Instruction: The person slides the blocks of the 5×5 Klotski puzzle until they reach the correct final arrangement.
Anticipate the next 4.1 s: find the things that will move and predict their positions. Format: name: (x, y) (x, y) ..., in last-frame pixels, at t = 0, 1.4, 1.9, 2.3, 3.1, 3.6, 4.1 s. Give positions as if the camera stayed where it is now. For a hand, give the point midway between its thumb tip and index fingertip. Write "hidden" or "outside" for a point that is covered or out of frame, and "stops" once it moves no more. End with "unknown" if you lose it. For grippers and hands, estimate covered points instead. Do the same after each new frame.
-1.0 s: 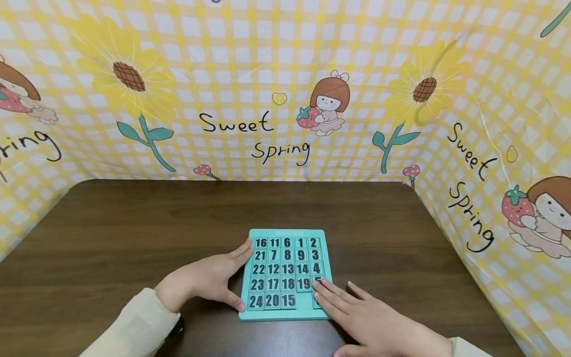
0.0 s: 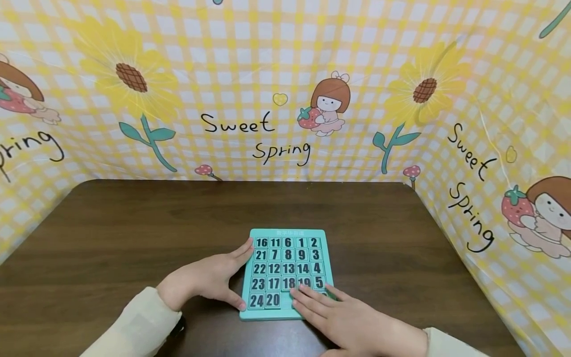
teal number tile 20: (273, 300) (289, 300) hidden hidden (290, 300) stops
teal number tile 24: (257, 300) (257, 300) (257, 300) (259, 301) (274, 300) stops
teal number tile 23: (258, 284) (258, 284) (258, 284) (258, 284) (258, 284) (258, 291) (257, 300)
right hand: (292, 325) (286, 323) (269, 323) (259, 323) (270, 303) unknown

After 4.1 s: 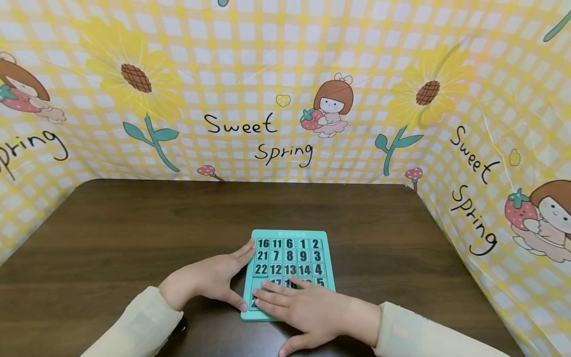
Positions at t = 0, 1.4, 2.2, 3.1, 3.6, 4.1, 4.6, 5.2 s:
teal number tile 22: (261, 269) (259, 281) stops
teal number tile 21: (262, 256) (262, 256) (262, 259) (261, 269) stops
teal number tile 16: (263, 244) (263, 244) (263, 244) (263, 243) (262, 255) stops
right hand: (257, 321) (255, 301) (253, 287) (257, 264) (256, 279) unknown

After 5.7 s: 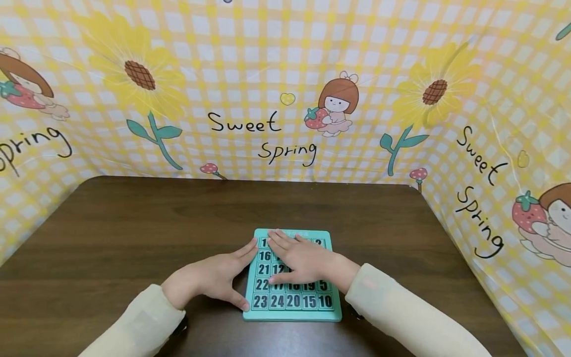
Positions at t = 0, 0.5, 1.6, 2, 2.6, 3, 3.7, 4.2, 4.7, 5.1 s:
teal number tile 1: hidden hidden (306, 243) (301, 243) (293, 244) stops
teal number tile 2: (319, 243) hidden hidden hidden hidden (318, 243) (311, 244) (306, 244) stops
teal number tile 3: (320, 256) (320, 256) (320, 256) (320, 256) (320, 256) (320, 256) (320, 256) (320, 256) (319, 245) (320, 244)

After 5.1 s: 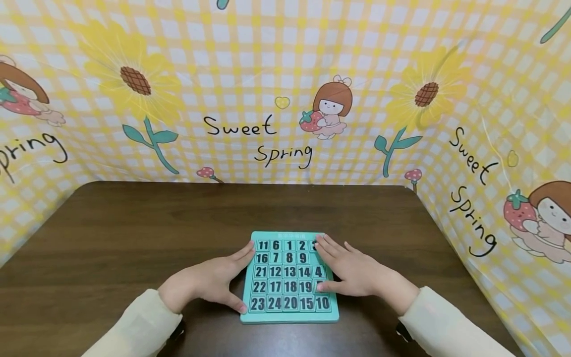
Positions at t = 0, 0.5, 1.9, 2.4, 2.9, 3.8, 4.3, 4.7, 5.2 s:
teal number tile 10: (322, 303) (322, 303) (322, 303) (322, 303) (322, 303) (321, 287) stops
teal number tile 4: (319, 272) (319, 271) (316, 257) stops
teal number tile 5: (320, 287) (320, 287) (320, 286) (318, 271) stops
right hand: (305, 264) (310, 292) (321, 307) (318, 292) (321, 317) (320, 311) (308, 326) (316, 329) (315, 327)

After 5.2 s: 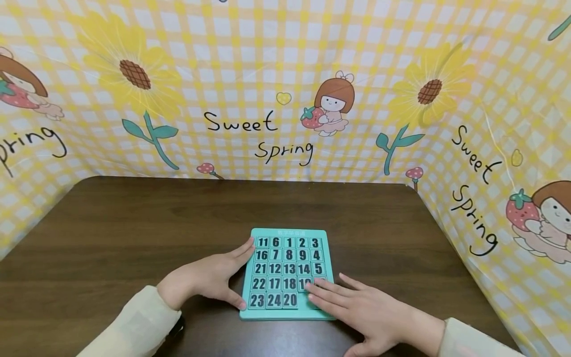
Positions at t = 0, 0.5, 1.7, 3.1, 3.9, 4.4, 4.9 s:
teal number tile 23: (257, 300) (257, 300) (257, 300) (259, 301) (274, 300) stops
teal number tile 22: (259, 284) (259, 284) (259, 284) (259, 284) (259, 284) (259, 284) (258, 295)
right hand: (314, 325) (287, 325) (284, 325) (260, 325) (277, 323) (260, 310) (260, 322)

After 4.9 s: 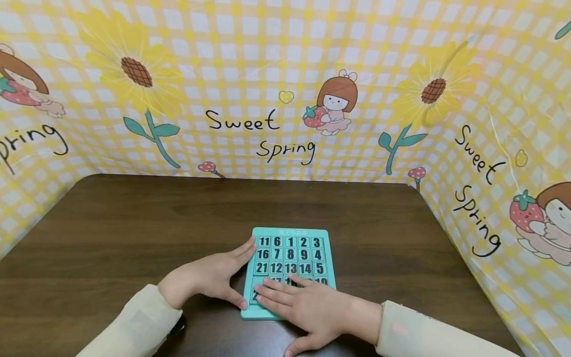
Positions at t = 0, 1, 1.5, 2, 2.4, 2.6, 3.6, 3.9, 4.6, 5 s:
teal number tile 21: (261, 268) hidden hidden (261, 283) stops
teal number tile 16: (262, 254) (262, 254) (262, 254) (262, 257) (262, 260) (262, 261) (262, 268) stops
teal number tile 11: (264, 241) (264, 241) (264, 241) (264, 241) (264, 241) (264, 241) (264, 249) (264, 251) stops

